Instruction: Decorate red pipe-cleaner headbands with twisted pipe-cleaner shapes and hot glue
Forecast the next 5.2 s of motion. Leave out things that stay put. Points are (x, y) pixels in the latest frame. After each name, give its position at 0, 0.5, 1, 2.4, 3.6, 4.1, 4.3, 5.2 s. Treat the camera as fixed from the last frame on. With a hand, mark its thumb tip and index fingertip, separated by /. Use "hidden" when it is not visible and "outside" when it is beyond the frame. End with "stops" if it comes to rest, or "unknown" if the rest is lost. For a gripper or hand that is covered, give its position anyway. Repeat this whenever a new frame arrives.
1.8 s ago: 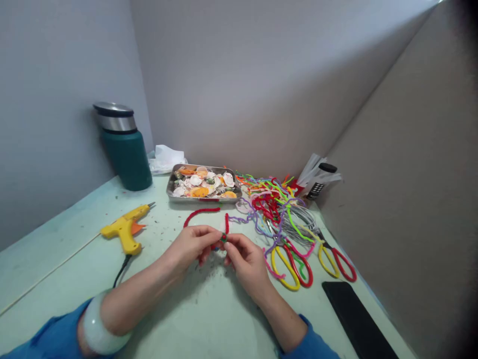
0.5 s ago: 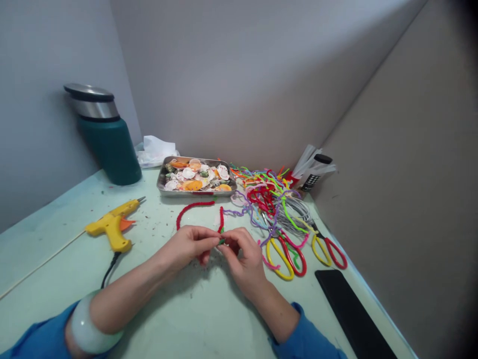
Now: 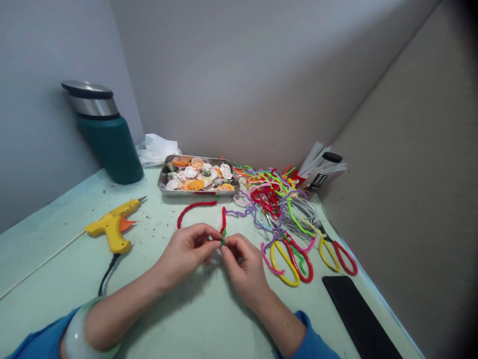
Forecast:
right hand: (224, 248)/(221, 251) (226, 250)/(225, 258) (226, 248)/(227, 259) (225, 250)/(221, 247) stops

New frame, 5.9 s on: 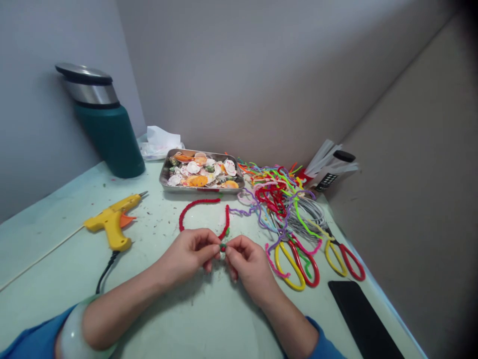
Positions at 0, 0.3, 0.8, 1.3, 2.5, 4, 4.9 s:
left hand: (227, 247)/(222, 252) (226, 248)/(222, 253) (226, 247)/(226, 253) (224, 251)/(224, 263) (221, 251)/(225, 264) (218, 246)/(214, 258) (224, 243)/(220, 255)

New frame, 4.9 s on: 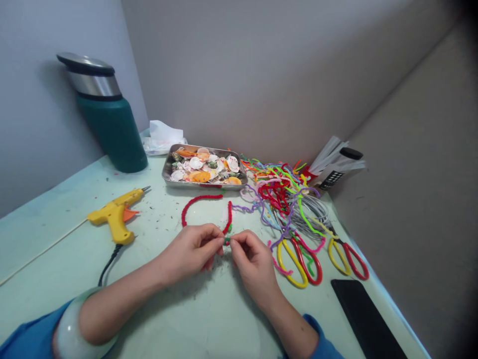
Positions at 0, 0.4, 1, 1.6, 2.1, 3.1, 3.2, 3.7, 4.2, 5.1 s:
left hand: (227, 239)/(223, 251) (225, 238)/(220, 251) (229, 241)/(222, 251) (225, 236)/(221, 247) (225, 245)/(228, 247) (229, 239)/(228, 242) (226, 239)/(228, 240) (226, 244)/(228, 242) (226, 245)/(217, 261) (231, 244)/(224, 269)

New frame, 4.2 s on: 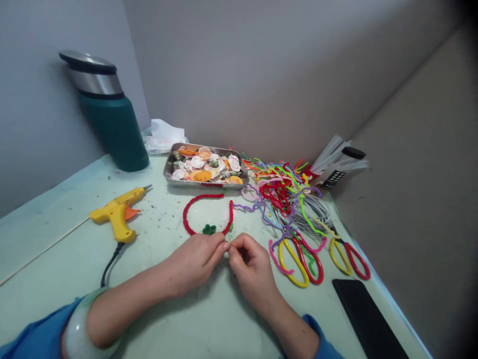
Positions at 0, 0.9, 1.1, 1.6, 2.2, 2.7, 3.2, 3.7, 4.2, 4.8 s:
small green pipe-cleaner piece: (228, 244) (232, 248) (230, 241) (228, 239) (229, 244) (230, 244) (232, 241) (230, 250) (229, 234) (228, 235)
left hand: (227, 245)/(219, 260) (232, 243)/(226, 268) (229, 234)/(223, 257) (234, 241)/(221, 260) (231, 248)/(221, 265) (232, 251)/(217, 268) (233, 233)/(222, 251) (232, 234)/(221, 250) (233, 234)/(225, 239) (229, 234)/(221, 240)
right hand: (231, 250)/(232, 258) (234, 247)/(237, 255) (235, 240)/(234, 248) (230, 243)/(231, 247) (235, 250)/(234, 253) (239, 248)/(236, 253) (239, 246)/(238, 252) (232, 256)/(231, 259) (232, 237)/(233, 249) (232, 244)/(232, 249)

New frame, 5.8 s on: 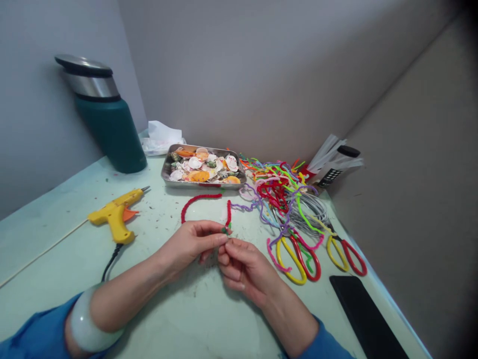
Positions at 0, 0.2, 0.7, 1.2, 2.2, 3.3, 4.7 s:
small green pipe-cleaner piece: (226, 231) (221, 230) (225, 241) (226, 249) (45, 212) (171, 232) (172, 235)
yellow hot glue gun: (114, 213) (114, 213) (114, 213) (114, 213) (127, 189) (199, 239) (197, 240)
left hand: (230, 237)/(226, 238) (228, 233)/(222, 242) (228, 244)/(220, 254) (224, 251)/(218, 264) (34, 226)/(55, 244) (165, 228)/(167, 236) (163, 233)/(166, 241)
right hand: (227, 243)/(223, 251) (227, 237)/(224, 253) (231, 243)/(222, 243) (231, 249)/(230, 257) (149, 210)/(148, 189) (197, 251)/(194, 258) (194, 252)/(195, 264)

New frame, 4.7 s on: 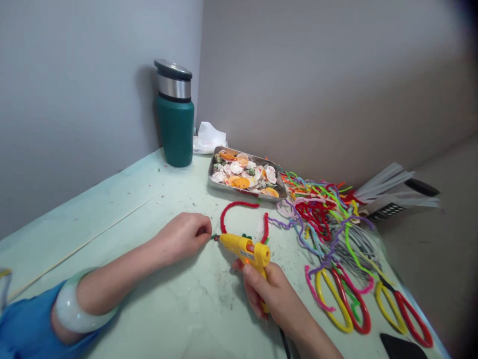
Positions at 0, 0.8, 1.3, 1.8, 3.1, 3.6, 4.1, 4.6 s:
small green pipe-cleaner piece: (215, 237) (214, 238) (213, 238) (212, 240) (215, 233) (215, 234) (214, 234) (214, 220)
yellow hot glue gun: (247, 252) (247, 253) (245, 254) hidden (246, 253) (245, 254) (244, 257) (227, 266)
left hand: (209, 234)/(209, 242) (207, 234)/(207, 238) (205, 235)/(207, 240) (206, 234)/(206, 241) (211, 231)/(214, 236) (212, 231)/(213, 237) (210, 231)/(212, 238) (209, 221)/(210, 224)

